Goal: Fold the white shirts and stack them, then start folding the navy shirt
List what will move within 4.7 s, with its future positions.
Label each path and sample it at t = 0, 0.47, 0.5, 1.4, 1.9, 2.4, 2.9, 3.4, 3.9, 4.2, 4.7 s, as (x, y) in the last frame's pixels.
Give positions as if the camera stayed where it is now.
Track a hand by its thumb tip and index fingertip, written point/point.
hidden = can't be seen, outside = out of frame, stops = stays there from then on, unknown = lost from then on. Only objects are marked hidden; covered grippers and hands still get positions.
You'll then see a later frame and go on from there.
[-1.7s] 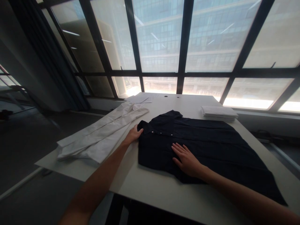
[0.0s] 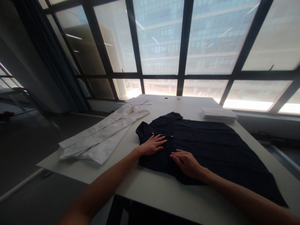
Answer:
navy button-up shirt: (206, 151) (206, 151) (206, 151) (206, 150) (207, 151) (207, 150) (204, 149) (200, 149) stops
left hand: (163, 148)/(168, 141) (165, 154)/(171, 145) (166, 155)/(172, 146) (145, 129)/(142, 121) (153, 134)/(155, 132) (152, 137)/(154, 131) (157, 145)/(158, 135) (156, 149)/(157, 138) (153, 136)/(153, 129) stops

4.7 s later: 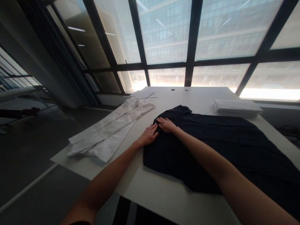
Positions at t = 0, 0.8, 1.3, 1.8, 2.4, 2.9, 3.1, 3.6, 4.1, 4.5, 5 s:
navy button-up shirt: (214, 149) (210, 147) (209, 147) (209, 147) (209, 147) (209, 146) (208, 146) (207, 146) (206, 146) (206, 146) (201, 147)
left hand: (158, 133)/(158, 126) (157, 127)/(157, 121) (157, 132)/(157, 125) (157, 134)/(157, 126) (159, 132)/(159, 125) (160, 136)/(161, 127) (160, 132)/(162, 125) (161, 126)/(162, 121) (160, 129)/(162, 123) (162, 128)/(161, 122) (168, 112)/(166, 110)

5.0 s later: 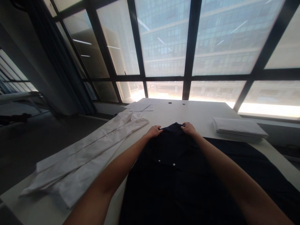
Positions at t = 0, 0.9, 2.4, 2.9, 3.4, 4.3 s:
navy button-up shirt: (202, 178) (205, 185) (210, 188) stops
left hand: (163, 130)/(162, 127) (162, 133)/(167, 133) (174, 138)/(173, 131) (171, 135)/(168, 128) (181, 145)/(183, 138) (181, 149)/(187, 144)
right hand: (182, 126)/(182, 124) (185, 132)/(180, 130) (183, 135)/(180, 129) (185, 133)/(182, 128) (188, 130)/(186, 124) (186, 134)/(184, 129)

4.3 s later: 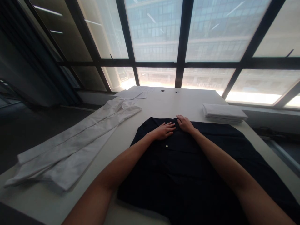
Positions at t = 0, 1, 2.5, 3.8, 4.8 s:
right hand: (177, 120)/(175, 116) (176, 122)/(174, 117) (173, 123)/(171, 118) stops

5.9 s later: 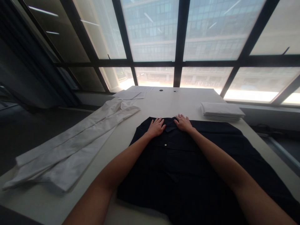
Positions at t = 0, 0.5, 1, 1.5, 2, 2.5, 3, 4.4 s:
right hand: (174, 120)/(175, 116) (171, 121)/(171, 117) (174, 120)/(171, 116) (173, 120)/(173, 116) (172, 121)/(171, 118) (174, 119)/(175, 117) (173, 122)/(171, 120) (184, 121)/(185, 116)

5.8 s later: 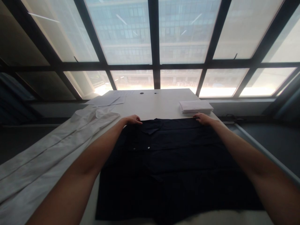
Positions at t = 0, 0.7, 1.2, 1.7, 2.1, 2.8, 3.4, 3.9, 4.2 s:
navy button-up shirt: (176, 161) (172, 152) (174, 160) stops
left hand: (142, 124)/(140, 123) (138, 116)/(137, 114) (131, 129)/(138, 124) (129, 137)/(136, 136) (160, 128)/(164, 124) (163, 132)/(165, 126) (163, 132)/(164, 124) (160, 131)/(158, 125) (147, 131)/(143, 125)
right hand: (197, 119)/(192, 117) (198, 113)/(197, 111) (208, 124)/(206, 123) (213, 135)/(209, 136) (177, 123)/(172, 119) (174, 127)/(176, 121) (197, 124)/(199, 120) stops

